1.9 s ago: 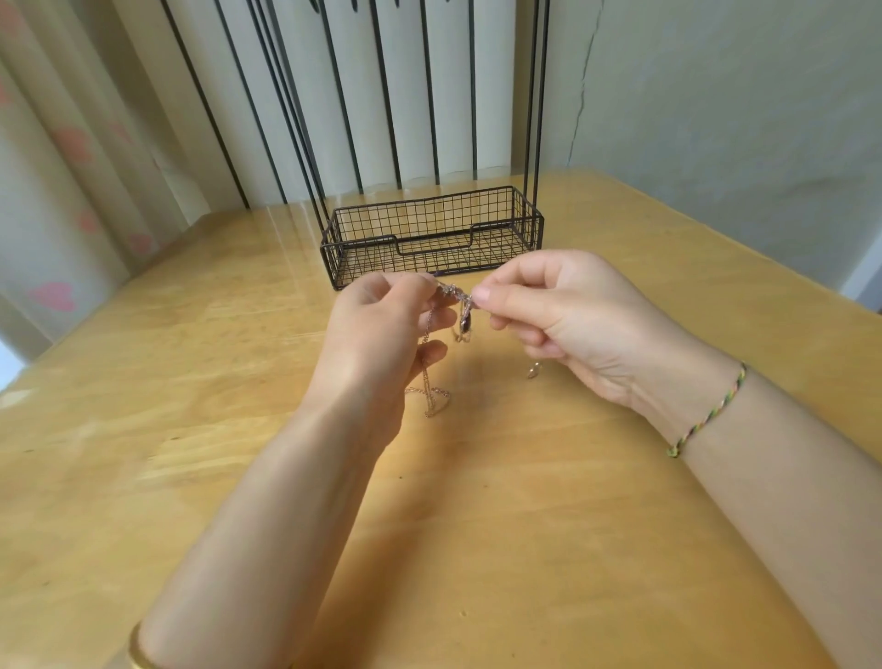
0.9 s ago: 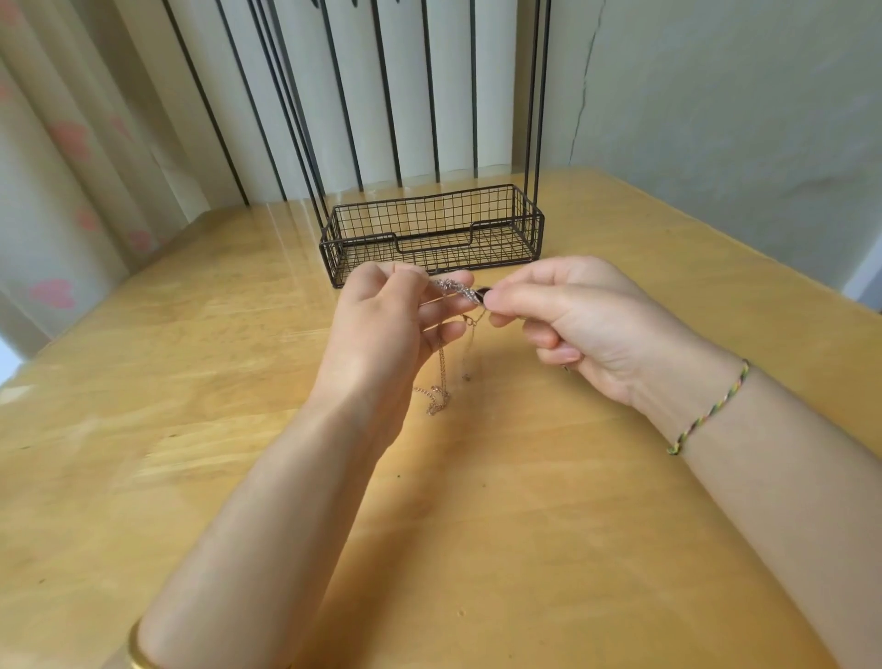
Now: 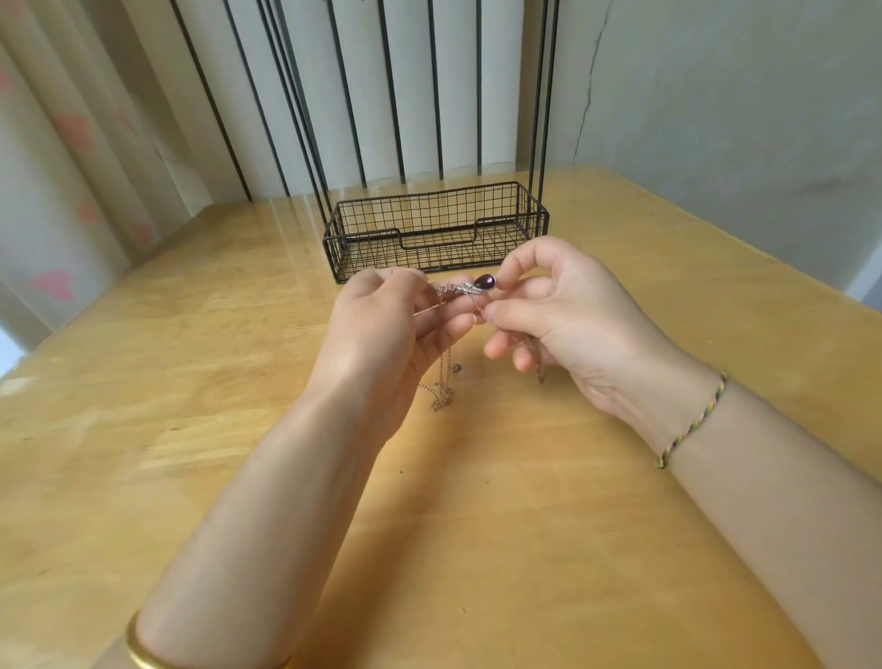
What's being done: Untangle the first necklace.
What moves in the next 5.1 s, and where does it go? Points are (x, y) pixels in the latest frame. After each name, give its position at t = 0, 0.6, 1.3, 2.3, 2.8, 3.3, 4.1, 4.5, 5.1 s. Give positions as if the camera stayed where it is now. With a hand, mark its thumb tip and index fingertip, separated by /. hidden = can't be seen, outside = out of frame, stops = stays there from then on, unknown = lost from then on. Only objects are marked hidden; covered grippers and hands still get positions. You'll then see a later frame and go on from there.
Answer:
silver chain necklace with purple pendant: (466, 290) (463, 283) (481, 283) (490, 299) (470, 297) (475, 290) (481, 275) (487, 275) (492, 271)
left hand: (427, 272)/(430, 262) (426, 282)/(428, 281) (459, 285)/(457, 284) (500, 291)/(487, 290) (455, 287)/(451, 292) (456, 298)/(460, 305) (420, 259)/(432, 253) (438, 289)/(445, 294) (458, 284)/(466, 278)
right hand: (487, 311)/(496, 282) (486, 277)/(486, 276) (501, 276)/(499, 273) (487, 284)/(493, 297) (475, 288)/(485, 293) (484, 270)/(487, 275) (478, 287)/(499, 289) (510, 266)/(532, 260) (503, 249)/(513, 258)

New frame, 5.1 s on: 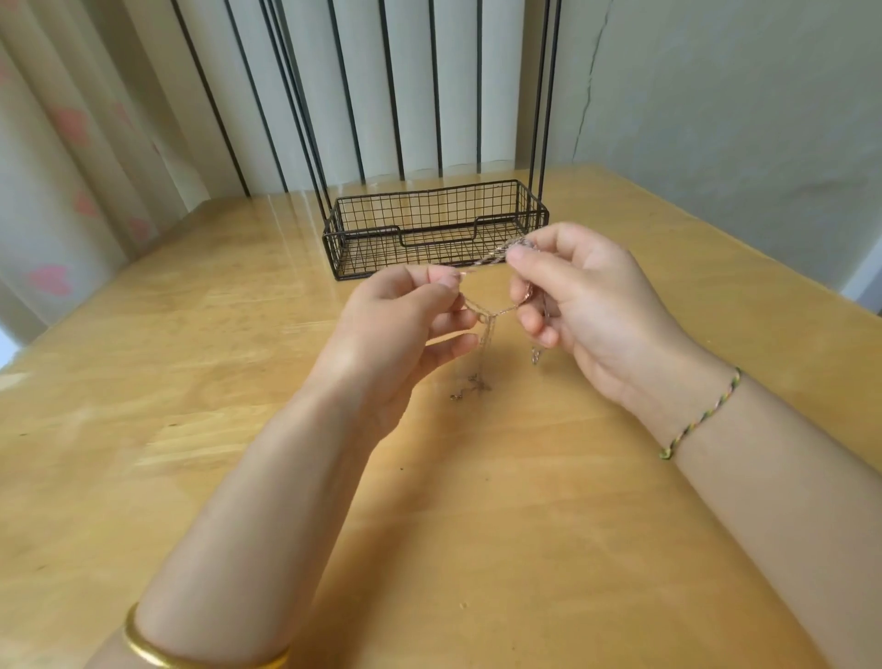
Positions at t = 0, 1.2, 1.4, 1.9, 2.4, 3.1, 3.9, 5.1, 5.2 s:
silver chain necklace with purple pendant: (493, 269) (582, 234) (569, 240) (517, 282) (506, 277) (514, 276) (498, 337) (519, 298) (520, 296)
left hand: (459, 282)/(467, 276) (408, 279)/(418, 284) (423, 316)/(444, 318) (528, 305)/(517, 300) (422, 277)/(423, 282) (399, 279)/(405, 284) (466, 263)/(479, 265) (410, 240)/(428, 268) (396, 228)/(423, 254)
right hand: (505, 247)/(514, 257) (572, 221)/(585, 228) (552, 229)/(554, 235) (501, 251)/(500, 277) (535, 275)/(520, 253) (582, 243)/(568, 230) (575, 324)/(539, 314) (516, 310)/(514, 300) (519, 311)/(517, 299)

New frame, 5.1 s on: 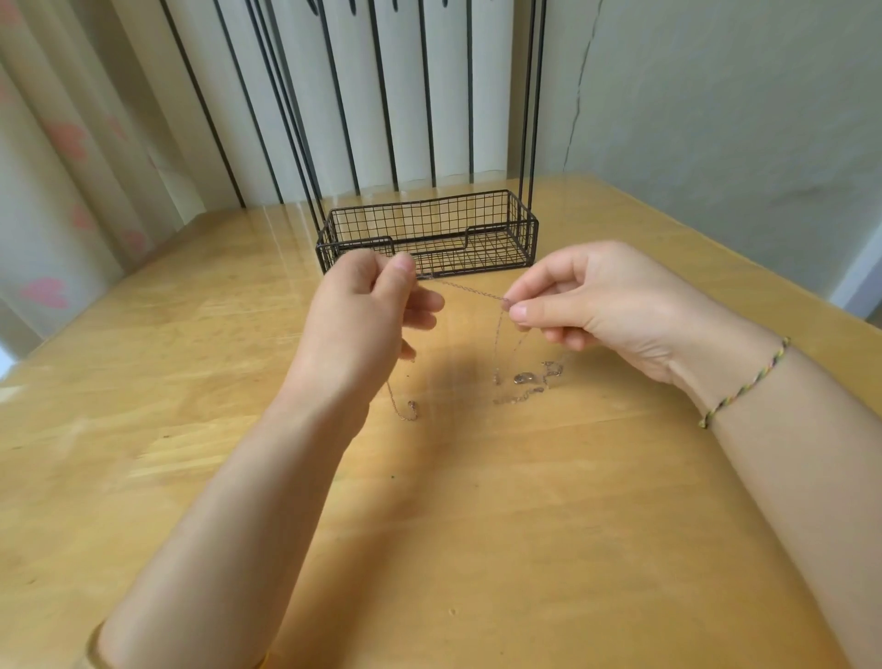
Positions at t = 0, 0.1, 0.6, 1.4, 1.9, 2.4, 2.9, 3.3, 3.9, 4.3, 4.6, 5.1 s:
silver chain necklace with purple pendant: (506, 306) (507, 305) (505, 293) (504, 289) (502, 298) (498, 306) (489, 302) (498, 309) (481, 320) (490, 326) (481, 328) (500, 327)
left hand: (399, 251)/(416, 278) (385, 239)/(411, 264) (463, 276)/(460, 286) (482, 302)/(488, 311) (505, 295)/(499, 300) (500, 297)/(487, 314) (482, 313)/(460, 286) (464, 315)/(461, 291) (445, 287)/(452, 273) (438, 320)/(448, 333) (430, 279)/(459, 315) (494, 330)/(496, 345)
right hand: (504, 318)/(501, 308) (506, 319)/(504, 307) (507, 291)/(501, 278) (504, 280)/(513, 266) (500, 289)/(507, 271) (497, 321)/(482, 304) (474, 309)/(473, 309) (485, 316)/(488, 319) (524, 276)/(528, 276) (515, 268)/(520, 263) (501, 272)/(511, 269) (512, 259)/(520, 254)

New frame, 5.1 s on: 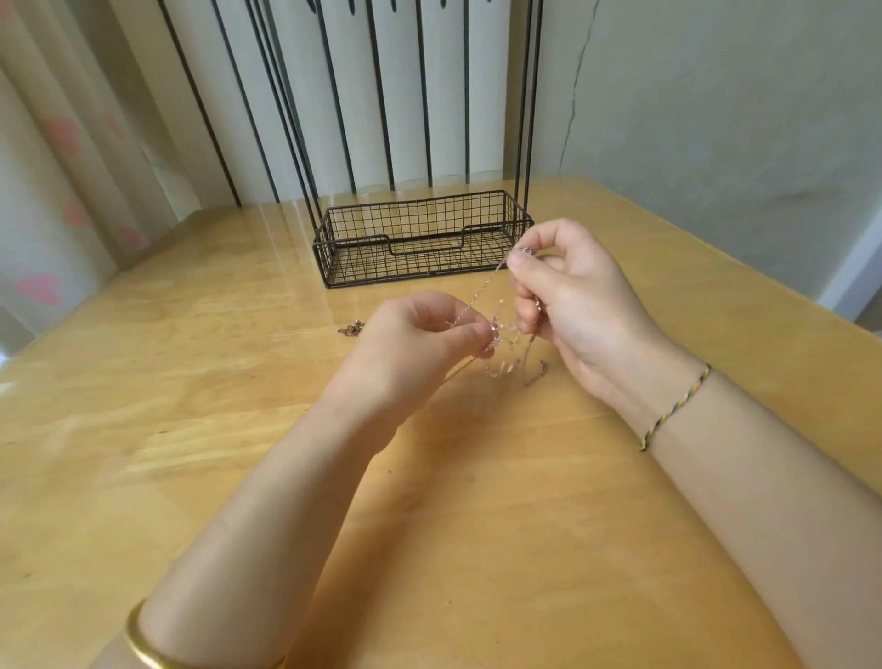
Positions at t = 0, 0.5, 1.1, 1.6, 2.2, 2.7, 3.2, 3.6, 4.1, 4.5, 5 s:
silver chain necklace with purple pendant: (496, 324) (501, 325) (511, 302) (482, 301) (479, 307) (497, 299) (484, 292) (475, 290) (461, 295) stops
left hand: (490, 327)/(492, 342) (490, 315)/(492, 341) (447, 378)/(452, 382) (499, 337)/(487, 303) (455, 296)/(466, 299) (457, 319)/(471, 299) (474, 308)/(486, 302) (457, 291)/(469, 296) (439, 281)/(452, 282) (443, 273)/(454, 280) (452, 278)/(464, 291)
right hand: (508, 257)/(516, 253) (504, 260)/(511, 257) (526, 245)/(524, 245) (474, 280)/(480, 276) (478, 323)/(472, 299) (489, 296)/(480, 285) (488, 281)/(472, 262) (491, 279)/(491, 274) (495, 297)/(499, 292) (497, 301)/(486, 288) (458, 288)/(467, 291)

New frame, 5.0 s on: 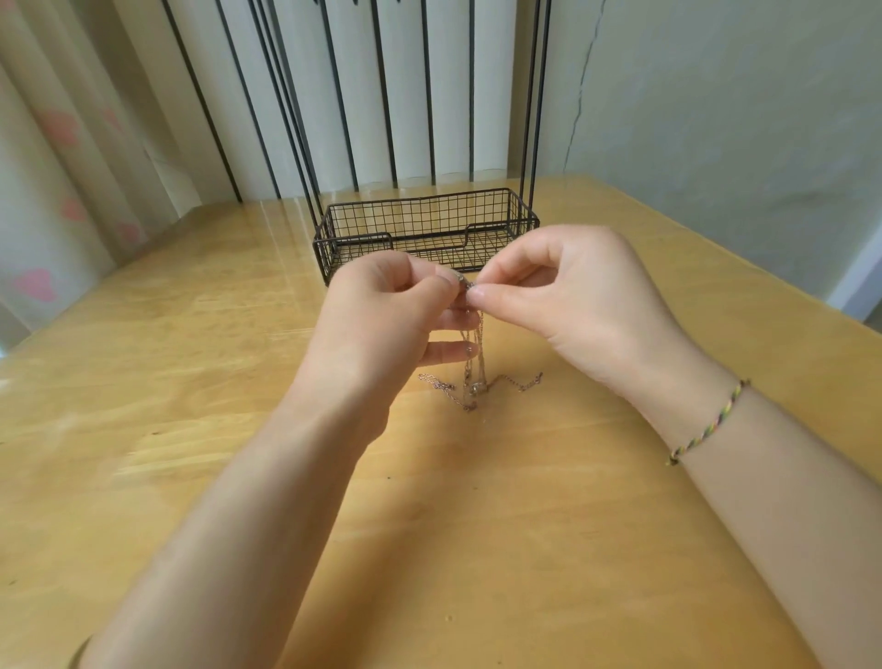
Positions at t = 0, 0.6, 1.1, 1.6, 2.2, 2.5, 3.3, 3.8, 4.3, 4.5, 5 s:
silver chain necklace with purple pendant: (467, 297) (458, 304) (461, 300) (464, 294) (466, 290) (466, 286) (480, 296) (465, 298) (455, 285) (457, 288) (473, 274)
left hand: (456, 277)/(468, 291) (432, 279)/(443, 289) (442, 276)/(452, 287) (442, 280)/(460, 284) (448, 271)/(459, 280) (447, 265)/(457, 273) (435, 277)/(452, 275) (441, 278)/(455, 281) (435, 251)/(449, 258) (436, 248)/(451, 256) (450, 269)/(465, 274)
right hand: (463, 288)/(472, 291) (503, 269)/(496, 284) (466, 296)/(459, 302) (468, 295)/(461, 298) (479, 284)/(472, 290) (459, 298)/(453, 280) (497, 270)/(488, 258) (493, 287)/(487, 276) (479, 291)/(479, 279) (471, 310)/(451, 290) (487, 277)/(469, 270)

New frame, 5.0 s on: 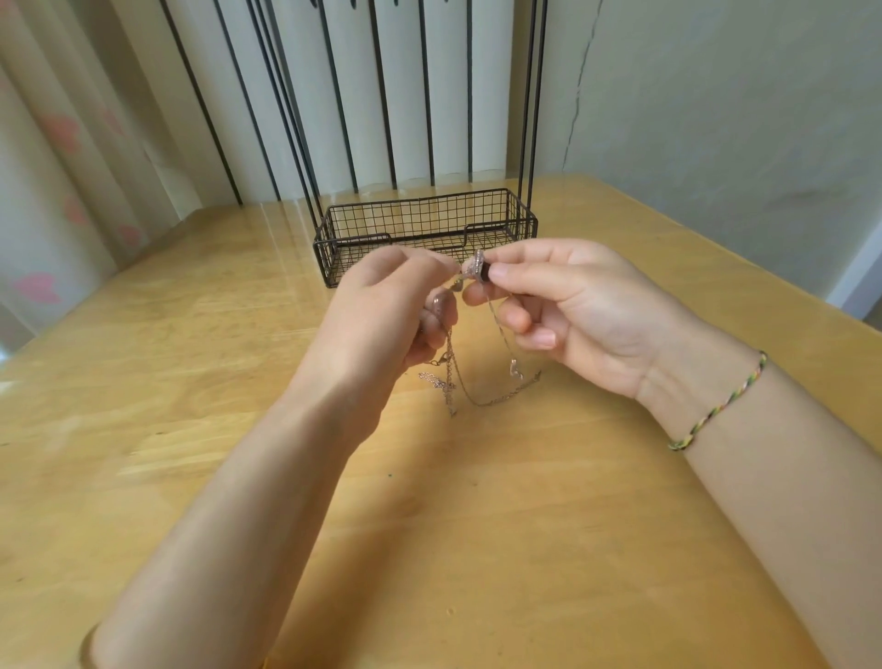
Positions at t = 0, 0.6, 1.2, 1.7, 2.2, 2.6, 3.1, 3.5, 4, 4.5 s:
silver chain necklace with purple pendant: (471, 273) (464, 286) (470, 297) (475, 292) (464, 300) (475, 293) (471, 282) (464, 292) (468, 290) (480, 282)
left hand: (448, 268)/(464, 273) (441, 269)/(448, 271) (456, 280)/(444, 273) (459, 291)/(451, 276) (451, 291)/(456, 295) (458, 282)/(459, 275) (460, 284)/(456, 279) (443, 281)/(444, 273) (457, 274)/(458, 270) (456, 280)/(457, 277)
right hand: (485, 276)/(467, 269) (517, 293)/(491, 294) (473, 309)/(460, 300) (487, 288)/(472, 282) (495, 272)/(480, 254) (463, 308)/(452, 301) (484, 275)/(470, 260) (473, 296)/(466, 312) (475, 291)/(468, 294) (487, 263)/(481, 268)

